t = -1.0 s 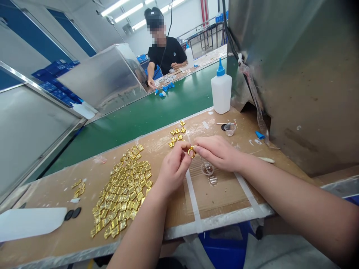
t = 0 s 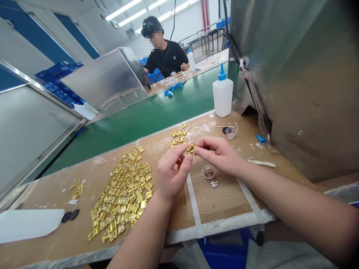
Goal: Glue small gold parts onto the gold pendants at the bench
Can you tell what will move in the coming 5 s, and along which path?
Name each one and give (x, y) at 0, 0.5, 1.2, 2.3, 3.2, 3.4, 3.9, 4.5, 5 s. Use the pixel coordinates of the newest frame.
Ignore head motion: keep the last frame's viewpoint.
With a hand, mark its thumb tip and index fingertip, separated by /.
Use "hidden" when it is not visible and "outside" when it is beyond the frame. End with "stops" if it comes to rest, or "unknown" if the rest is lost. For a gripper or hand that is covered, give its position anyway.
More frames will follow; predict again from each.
gold rectangular pendant: (191, 148) (192, 157) (194, 178) (197, 229) (202, 225) (204, 225) (203, 226) (206, 233) (209, 240)
small gold ring part: (192, 152) (193, 162) (195, 184) (201, 239) (204, 234) (207, 235) (208, 237) (210, 242) (214, 248)
left hand: (189, 157)/(193, 144) (189, 154)/(190, 167) (186, 175)/(196, 194) (186, 224)/(208, 239) (196, 233)/(213, 230) (200, 235)/(217, 209) (201, 233)/(206, 210) (200, 246)/(206, 223) outside/(210, 227)
right hand: (193, 150)/(200, 157) (192, 155)/(199, 160) (192, 180)/(201, 194) (210, 252)/(209, 268) (212, 241)/(211, 258) (212, 235)/(215, 259) (215, 238)/(212, 258) (215, 247)/outside (219, 249)/(217, 267)

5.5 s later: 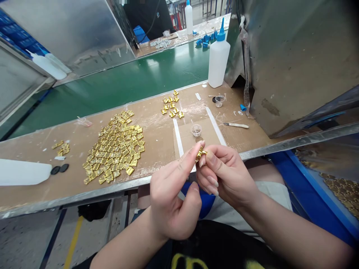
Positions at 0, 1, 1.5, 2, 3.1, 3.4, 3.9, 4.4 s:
gold rectangular pendant: (200, 153) (202, 151) (221, 149) (205, 151) (201, 154) (201, 153) (193, 154) (190, 153)
small gold ring part: (204, 154) (206, 151) hidden hidden (204, 155) (204, 153) (196, 158) (194, 156)
right hand: (206, 151)/(202, 166) (208, 149)/(202, 162) (235, 149)/(213, 160) (217, 152)/(208, 165) (205, 153)/(206, 174) (206, 151)/(206, 169) (199, 152)/(199, 165) (200, 151)/(195, 162)

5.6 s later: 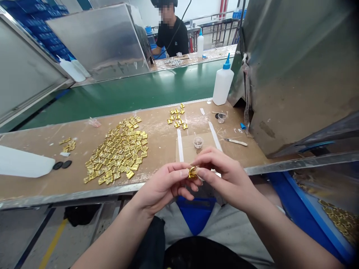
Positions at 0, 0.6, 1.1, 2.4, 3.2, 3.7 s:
gold rectangular pendant: (192, 172) (193, 164) (192, 169) (192, 177) (193, 176) (191, 172)
small gold ring part: (194, 175) (193, 168) (194, 173) (194, 182) (195, 180) (193, 177)
left hand: (193, 171)/(200, 176) (191, 172)/(198, 161) (189, 175)/(191, 174) (189, 183)/(188, 197) (187, 185)/(200, 175) (187, 177)/(197, 164)
right hand: (198, 172)/(192, 169) (193, 169)/(197, 173) (195, 171)/(197, 181) (194, 186)/(195, 194) (193, 183)/(194, 189) (191, 179)/(193, 189)

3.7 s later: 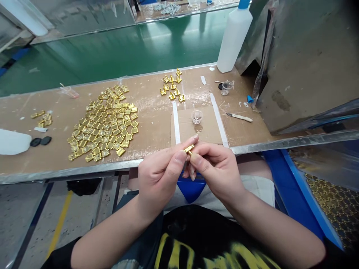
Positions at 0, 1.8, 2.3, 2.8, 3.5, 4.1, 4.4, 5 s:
gold rectangular pendant: (189, 149) hidden hidden (214, 157) (202, 160) (190, 157) (176, 145) (186, 155)
small gold ring part: (191, 154) hidden hidden hidden (203, 163) (193, 159) (178, 149) (182, 151)

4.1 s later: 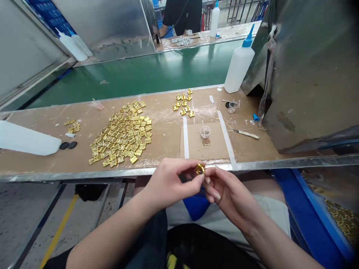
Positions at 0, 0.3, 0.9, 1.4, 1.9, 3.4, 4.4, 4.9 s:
gold rectangular pendant: (199, 169) (186, 157) (194, 167) (208, 176) (205, 167) (196, 164) (195, 163) (193, 161)
small gold ring part: (201, 171) (188, 161) (191, 163) (207, 181) (207, 170) (222, 158) (220, 161) (218, 159)
left hand: (202, 176)/(206, 172) (184, 156)/(196, 160) (192, 159)/(203, 165) (209, 175)/(211, 184) (209, 173)/(211, 171) (191, 156)/(204, 172) (186, 154)/(203, 171) (190, 151)/(201, 167)
right hand: (213, 167)/(204, 176) (218, 166)/(207, 174) (215, 173)/(211, 167) (206, 177)/(204, 177) (210, 166)/(207, 168) (222, 151)/(217, 161) (221, 153)/(216, 162) (219, 153)/(215, 162)

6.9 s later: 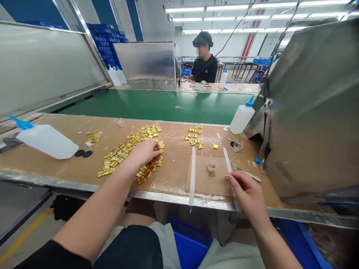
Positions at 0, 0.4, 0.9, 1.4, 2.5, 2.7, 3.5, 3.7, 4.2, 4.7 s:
gold rectangular pendant: (159, 151) (185, 143) (206, 144) (209, 147) (210, 151) stops
thin wooden glue stick: (211, 163) (211, 163) (211, 163) (212, 161) (215, 147) (215, 148) (215, 147) (216, 148) (212, 161) (216, 147)
left hand: (162, 152)/(158, 152) (187, 146)/(184, 146) (210, 148)/(211, 142) (211, 152)/(213, 147) (213, 156)/(213, 151) stops
right hand: (229, 176)/(227, 179) (226, 175)/(223, 177) (217, 153)/(218, 154) (208, 160)/(212, 161) (218, 140)/(223, 146) (216, 141)/(222, 146) (215, 140)/(220, 146) (218, 141)/(224, 147) (210, 158)/(219, 161) (217, 140)/(223, 146)

